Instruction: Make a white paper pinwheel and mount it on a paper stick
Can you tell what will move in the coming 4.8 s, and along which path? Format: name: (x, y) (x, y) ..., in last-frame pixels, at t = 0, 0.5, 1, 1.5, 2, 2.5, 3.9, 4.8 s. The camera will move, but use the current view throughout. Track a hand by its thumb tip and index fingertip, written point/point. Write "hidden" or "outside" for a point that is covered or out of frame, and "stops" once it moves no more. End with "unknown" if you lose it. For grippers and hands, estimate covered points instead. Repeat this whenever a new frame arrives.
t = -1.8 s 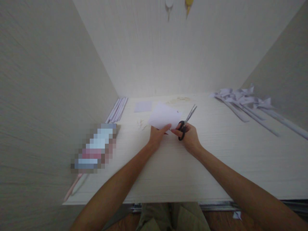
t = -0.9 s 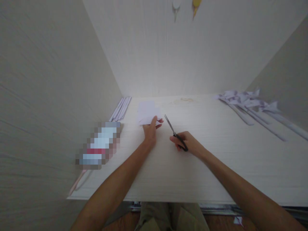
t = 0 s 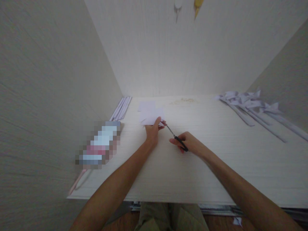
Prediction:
white paper square: (152, 116) (151, 116) (156, 116) (169, 122) (175, 123) (168, 120) (168, 117) (170, 120)
black-handled scissors: (176, 137) (175, 137) (187, 123) (195, 121) (204, 119) (202, 120) (188, 123) (189, 123)
left hand: (160, 117)/(161, 118) (161, 117)/(162, 119) (165, 118)/(165, 120) (168, 121)/(166, 120) (176, 129)/(175, 127) (173, 125)/(168, 118) (174, 124)/(168, 118) (176, 127)/(174, 123)
right hand: (169, 141)/(181, 150) (169, 140)/(181, 150) (177, 127)/(179, 137) (179, 127)/(184, 128) (188, 122)/(192, 124) (187, 123)/(191, 125) (175, 130)/(180, 132) (176, 129)/(182, 132)

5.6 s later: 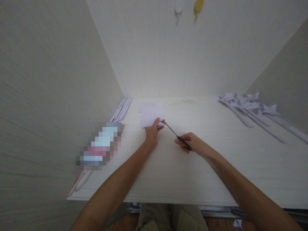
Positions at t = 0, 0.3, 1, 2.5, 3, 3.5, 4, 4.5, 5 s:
white paper square: (151, 116) (152, 116) (153, 116) (176, 120) (174, 122) (168, 117) (168, 116) (170, 117) (167, 118)
black-handled scissors: (178, 137) (178, 137) (177, 136) (202, 120) (207, 120) (189, 123) stops
left hand: (159, 118)/(160, 118) (160, 118)/(160, 117) (162, 119)/(160, 117) (170, 123)/(170, 125) (178, 132)/(177, 126) (174, 126)/(173, 123) (175, 126)/(172, 124) (176, 127)/(174, 124) (174, 126)/(172, 125)
right hand: (174, 142)/(185, 149) (174, 141)/(184, 149) (173, 140)/(183, 148) (187, 124)/(191, 125) (191, 121)/(194, 124) (176, 132)/(181, 131) stops

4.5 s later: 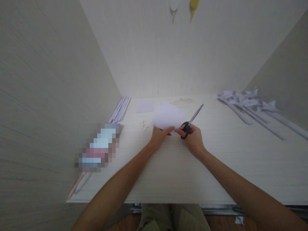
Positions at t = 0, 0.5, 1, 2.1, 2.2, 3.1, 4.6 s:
white paper square: (168, 116) (165, 118) (148, 115) (150, 116) (150, 116) (166, 117) (168, 120)
black-handled scissors: (190, 123) (189, 123) (174, 133) (173, 134) (173, 134) (191, 120) (185, 123)
left hand: (175, 127)/(172, 123) (172, 125)/(171, 124) (156, 117)/(155, 116) (159, 118)/(157, 116) (159, 118)/(157, 116) (173, 126)/(173, 125) (170, 125)/(168, 122)
right hand: (176, 129)/(180, 130) (175, 129)/(180, 130) (172, 137)/(175, 146) (171, 139)/(178, 146) (171, 139)/(179, 147) (179, 126)/(182, 128) (174, 135)/(179, 132)

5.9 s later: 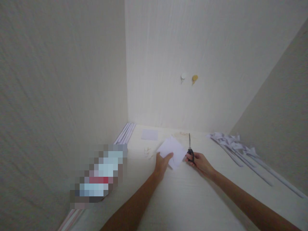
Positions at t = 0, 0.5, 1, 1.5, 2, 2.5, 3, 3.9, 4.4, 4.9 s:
white paper square: (171, 152) (175, 155) (175, 153) (171, 150) (175, 150) (179, 154) (172, 148) stops
black-handled scissors: (190, 149) (183, 140) (179, 140) (181, 141) stops
left hand: (172, 153)/(166, 150) (175, 155)/(166, 151) (175, 155)/(168, 151) (173, 152)/(168, 149) (172, 151)/(171, 150) (183, 164)/(180, 161) (178, 156)/(174, 154) stops
right hand: (185, 153)/(186, 159) (185, 143)/(186, 145) (181, 142)/(182, 140) (184, 150)/(178, 154) (180, 158)/(179, 156) (188, 153)/(189, 150) (177, 162)/(179, 165) (181, 164)/(178, 163) (177, 164)/(178, 163) (177, 163)/(179, 164)

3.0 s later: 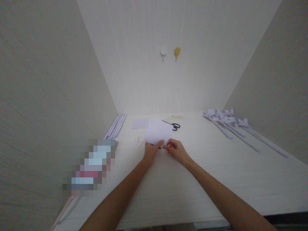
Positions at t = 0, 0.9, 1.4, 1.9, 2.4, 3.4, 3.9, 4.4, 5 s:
right hand: (163, 146)/(167, 148) (168, 147)/(165, 146) (164, 147)/(166, 147) (164, 147)/(166, 147) (164, 146)/(168, 149) (173, 136)/(174, 138) (169, 138)/(172, 142) (161, 145)/(162, 150) (164, 142)/(165, 148)

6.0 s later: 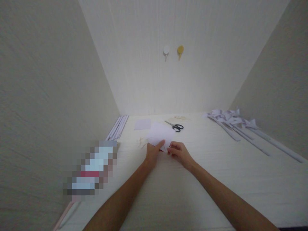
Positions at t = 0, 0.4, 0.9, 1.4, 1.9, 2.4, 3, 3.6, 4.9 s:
left hand: (165, 140)/(163, 140) (167, 142)/(166, 142) (166, 141)/(164, 139) (160, 138)/(160, 139) (152, 133)/(160, 140) (164, 141)/(164, 142) (166, 142)/(164, 140) (165, 142)/(162, 140) (163, 140)/(160, 138)
right hand: (166, 149)/(167, 150) (165, 149)/(167, 153) (163, 149)/(165, 152) (171, 141)/(173, 144) (172, 141)/(174, 143) (174, 139)/(177, 141) (168, 143)/(169, 148) (167, 146)/(168, 149) (166, 151)/(166, 152)

